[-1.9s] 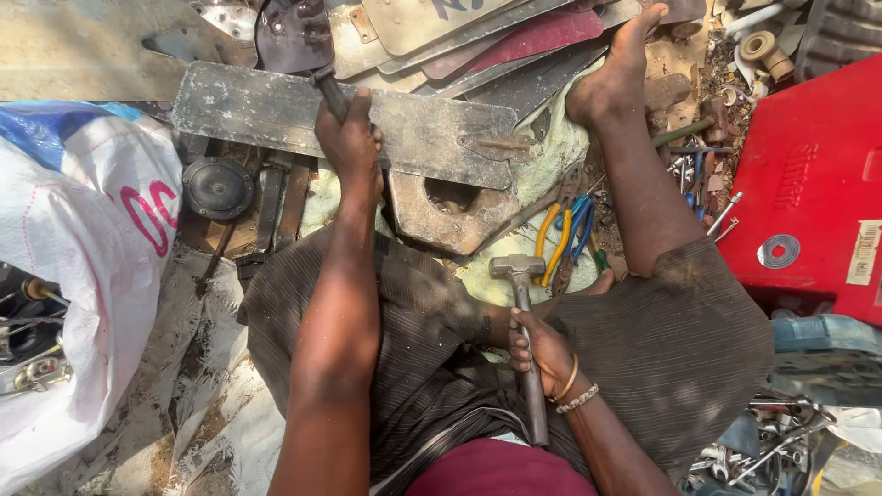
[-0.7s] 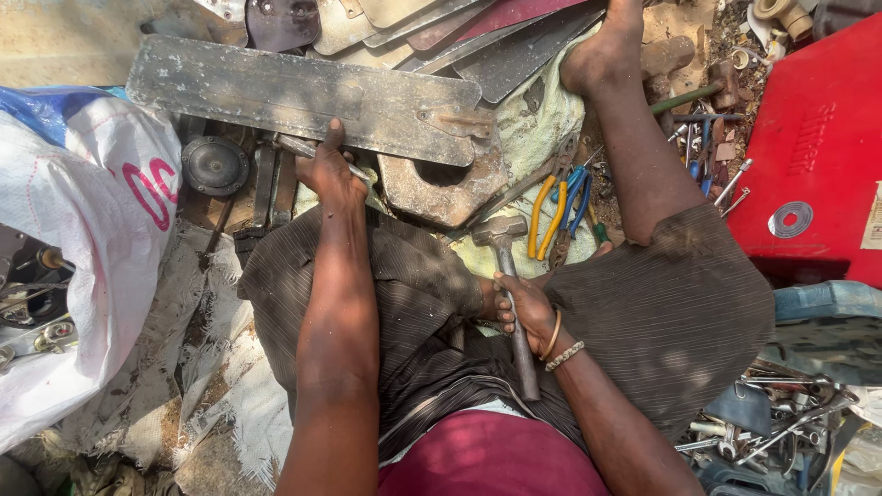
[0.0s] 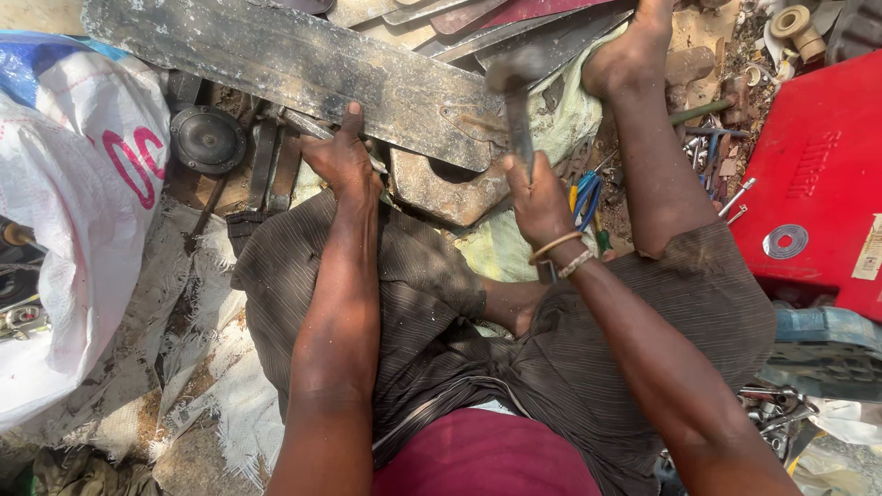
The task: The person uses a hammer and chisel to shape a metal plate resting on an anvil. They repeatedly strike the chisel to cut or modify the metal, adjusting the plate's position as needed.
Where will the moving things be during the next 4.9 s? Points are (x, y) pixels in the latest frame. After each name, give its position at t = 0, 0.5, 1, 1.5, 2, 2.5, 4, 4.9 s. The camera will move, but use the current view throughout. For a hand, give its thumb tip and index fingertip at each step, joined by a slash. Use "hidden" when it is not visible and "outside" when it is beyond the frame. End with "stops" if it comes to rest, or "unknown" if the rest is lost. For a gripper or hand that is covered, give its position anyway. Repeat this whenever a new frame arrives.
long grey metal plate: (292, 66) (286, 67) (293, 75) (294, 47) stops
steel hammer: (524, 149) (519, 157) (518, 165) (519, 169) (521, 168) (519, 166) (607, 275) (550, 292)
steel chisel: (328, 138) (326, 138) (324, 132) (406, 55) (479, 80) (476, 78) (421, 40) (473, 55)
left hand: (351, 106)/(305, 119) (347, 122)/(314, 123) (355, 115)/(336, 122) (427, 64)/(423, 71) (493, 85)/(488, 83) (491, 86)/(480, 90) (439, 43)/(438, 33) (491, 61)/(492, 54)
right hand: (511, 144)/(520, 162) (501, 176)/(524, 196) (503, 176)/(523, 186) (501, 180)/(519, 192) (501, 177)/(517, 191) (500, 178)/(513, 191) (600, 274)/(584, 293) (542, 279)/(539, 301)

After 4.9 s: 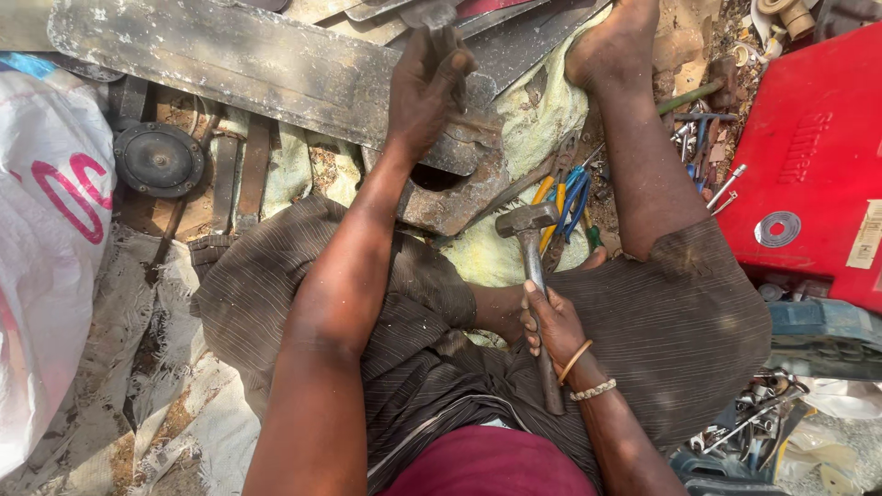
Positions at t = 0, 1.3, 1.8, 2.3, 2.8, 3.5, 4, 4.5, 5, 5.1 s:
steel hammer: (537, 296) (840, 287) (870, 92) (720, 108) (675, 142) (566, 288) (525, 316) outside (549, 308) (520, 321)
steel chisel: (441, 52) (480, 85) (472, 77) (477, 90) (457, 79) (450, 67) (447, 67) (461, 98) (428, 65) (389, 66)
left hand: (460, 60)/(462, 49) (496, 101)/(485, 99) (479, 95)/(488, 80) (493, 106)/(493, 72) (468, 98)/(460, 87) (462, 63)/(448, 40) (461, 81)/(454, 55) (481, 100)/(489, 79) (426, 52)/(431, 46) (373, 48)/(380, 42)
right hand: (529, 284)/(527, 306) outside/(853, 222) (732, 182)/(707, 209) (683, 176)/(681, 193) (644, 184)/(633, 199) (551, 282)/(547, 305) (517, 302)/(515, 326) (753, 37)/(733, 59) (540, 293)/(535, 314) (517, 303)/(508, 324)

